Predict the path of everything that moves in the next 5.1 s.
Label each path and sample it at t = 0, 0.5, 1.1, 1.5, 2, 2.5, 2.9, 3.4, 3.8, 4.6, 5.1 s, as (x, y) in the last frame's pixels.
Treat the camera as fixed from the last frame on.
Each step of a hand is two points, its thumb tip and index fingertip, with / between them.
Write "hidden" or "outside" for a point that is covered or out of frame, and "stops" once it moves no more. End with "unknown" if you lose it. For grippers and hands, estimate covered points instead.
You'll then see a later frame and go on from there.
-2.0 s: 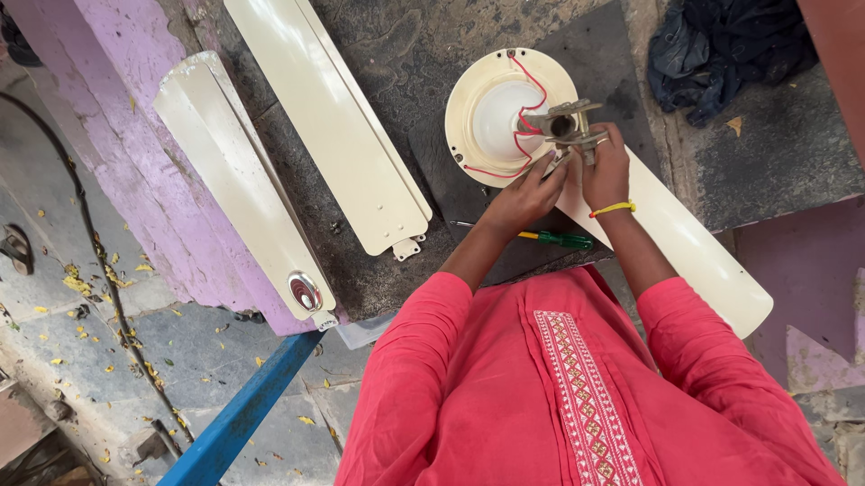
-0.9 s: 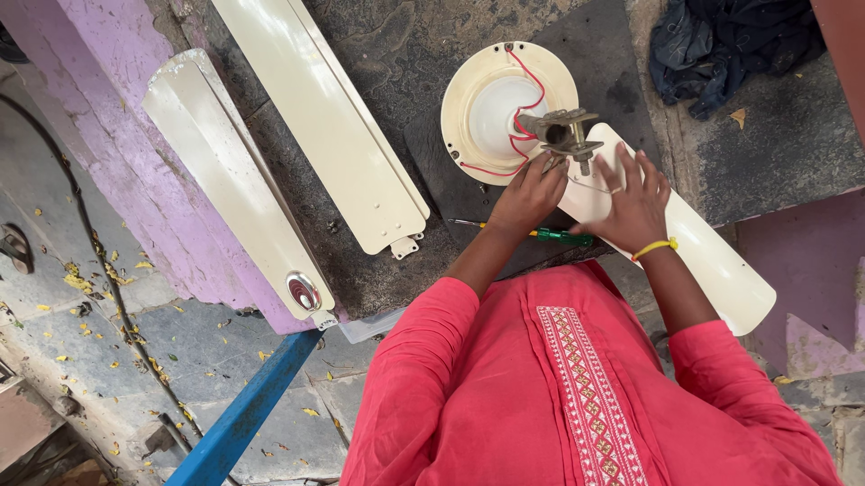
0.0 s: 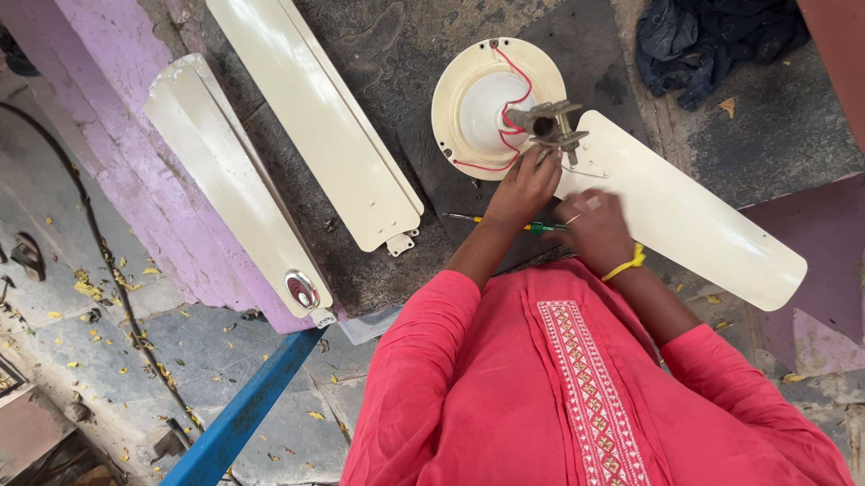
green and yellow screwdriver: (532, 227) (547, 246) (666, 188) (671, 146) (651, 140) (652, 139) (642, 146) (635, 153) (632, 161) (630, 152) (621, 154)
left hand: (545, 173)/(555, 151) (545, 173)/(556, 150) (543, 172)/(558, 147) (543, 169)/(556, 146) (543, 168)/(555, 145) (543, 168)/(555, 143) (543, 166)/(556, 143) (543, 161)/(555, 138) (544, 160)/(557, 136) stops
right hand: (550, 232)/(563, 206) (570, 259)/(568, 235) (683, 189)/(699, 162) (691, 144)/(717, 133) (667, 135)/(687, 122) (666, 134)/(685, 118) (651, 153)/(657, 121) (631, 158)/(658, 124) (652, 166)/(639, 138) (629, 162)/(631, 146) (609, 153)/(640, 155)

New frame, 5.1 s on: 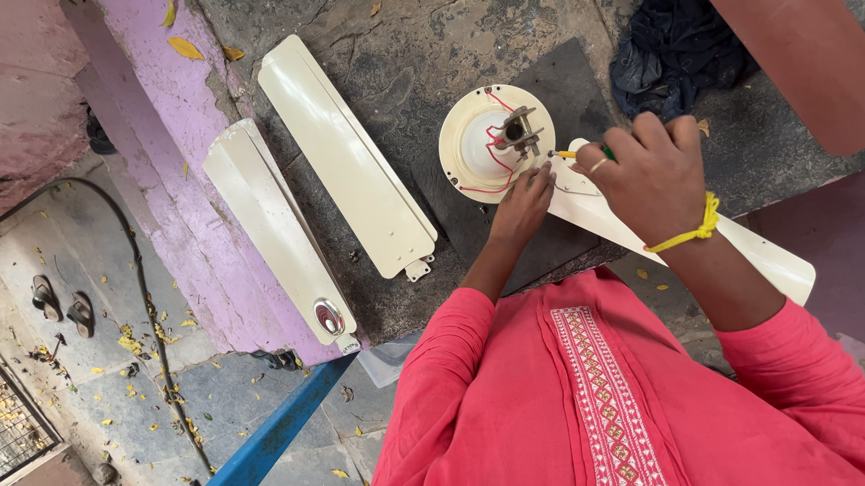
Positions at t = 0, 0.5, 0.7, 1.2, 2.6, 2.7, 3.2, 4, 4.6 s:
right hand: (575, 165)/(600, 164) (579, 161)/(594, 134) (579, 165)/(601, 138) (607, 162)/(622, 138) (613, 160)/(612, 134) (604, 160)/(624, 127) (605, 176)/(610, 144) (613, 160)/(616, 130) (612, 165)/(624, 135)

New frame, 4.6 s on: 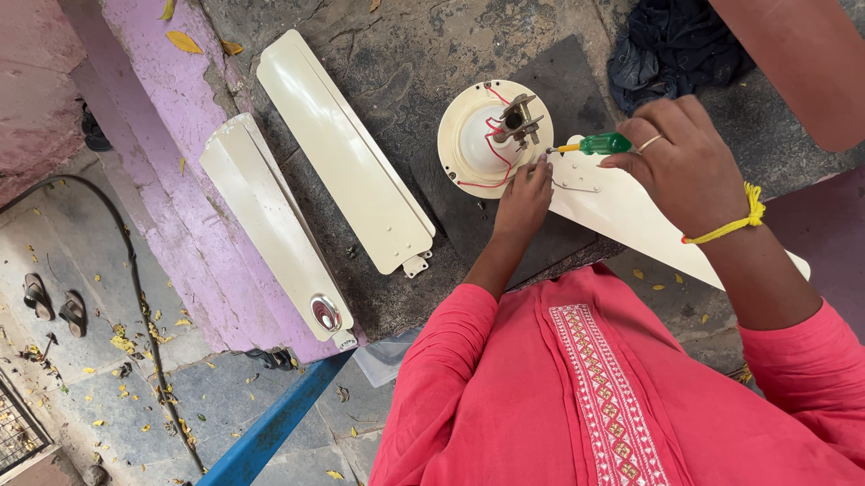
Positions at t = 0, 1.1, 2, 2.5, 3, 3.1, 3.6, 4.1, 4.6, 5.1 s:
right hand: (611, 163)/(623, 133) (602, 167)/(612, 136) (594, 175)/(609, 148) (602, 167)/(597, 144) (609, 165)/(599, 142) (605, 168)/(603, 141) (601, 168)/(604, 132) (596, 172)/(605, 141) (590, 176)/(610, 139) (578, 169)/(615, 139)

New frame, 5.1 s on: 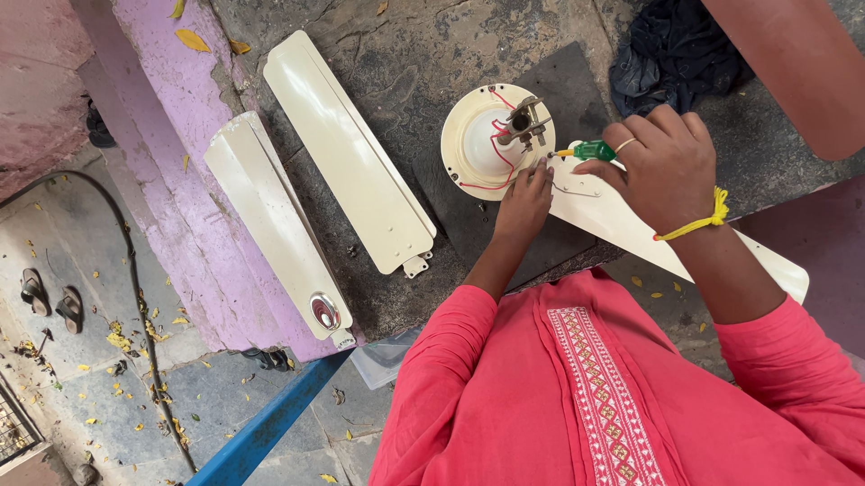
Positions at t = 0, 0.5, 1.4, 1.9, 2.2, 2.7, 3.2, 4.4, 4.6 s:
right hand: (576, 171)/(612, 141) (604, 161)/(606, 138) (591, 161)/(594, 136) (617, 160)/(597, 147) (592, 154)/(599, 133) (562, 161)/(597, 144) (613, 179)/(585, 168) (590, 154)/(629, 142) (614, 163)/(602, 145)

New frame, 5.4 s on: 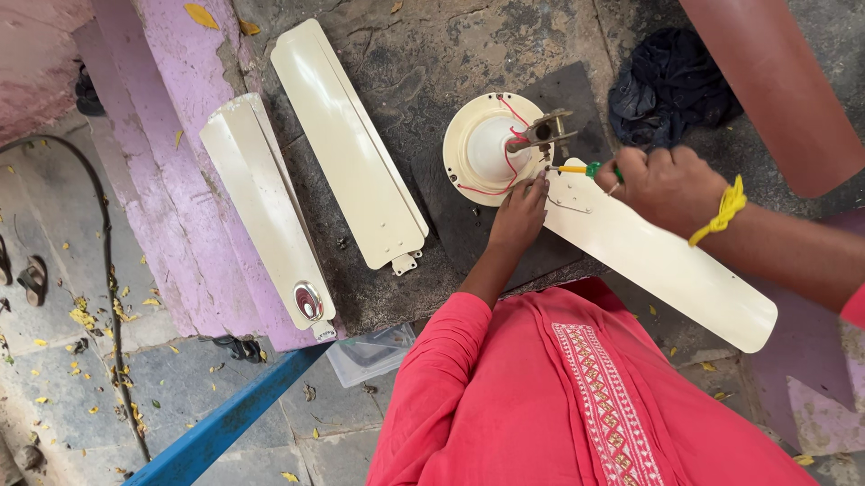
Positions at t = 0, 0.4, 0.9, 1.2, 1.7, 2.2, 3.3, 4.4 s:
green and yellow screwdriver: (591, 170) (556, 167) (585, 166) (575, 172) (574, 170) (575, 167) (571, 235) (542, 260)
left hand: (542, 213)/(545, 180) (542, 214)/(544, 180) (541, 217)/(543, 182) (544, 201)/(545, 185) (571, 178)/(566, 169) (565, 174)/(568, 163) (455, 247)/(451, 241) (465, 222)/(460, 219)
right hand: (628, 174)/(621, 169) (590, 174)/(583, 159) (613, 185)/(600, 168) (614, 192)/(588, 176) (615, 177)/(596, 170) (597, 177)/(588, 163) (591, 253)/(593, 238) (551, 278)/(555, 259)

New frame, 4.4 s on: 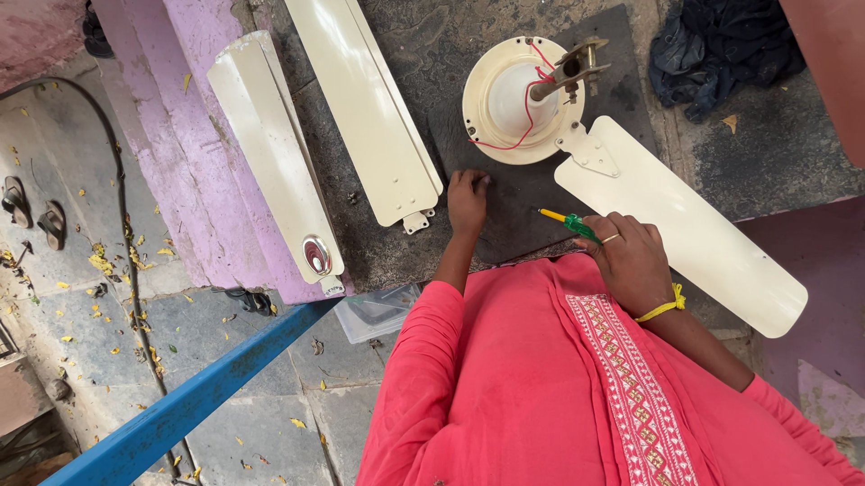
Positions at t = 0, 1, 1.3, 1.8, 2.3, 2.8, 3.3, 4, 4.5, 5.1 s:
green and yellow screwdriver: (572, 223) (572, 222) (572, 223) (571, 222) (572, 221) (572, 222) (571, 222) (577, 223) (586, 225) (545, 224)
left hand: (486, 179)/(482, 176) (500, 194)/(498, 186) (496, 192)/(491, 188) (487, 185)/(483, 181) (487, 187)/(485, 182) (486, 188)/(483, 178) (488, 187)/(484, 181) (528, 192)/(526, 186) (541, 170)/(536, 170) (544, 178)/(548, 175)
right hand: (580, 243)/(587, 223) (578, 239)/(585, 220) (579, 238)/(586, 220) (578, 237)/(586, 219) (579, 236)/(587, 218) (579, 236)/(588, 219) (579, 236)/(587, 218) (584, 236)/(591, 218) (594, 244)/(605, 226) (572, 237)/(574, 220)

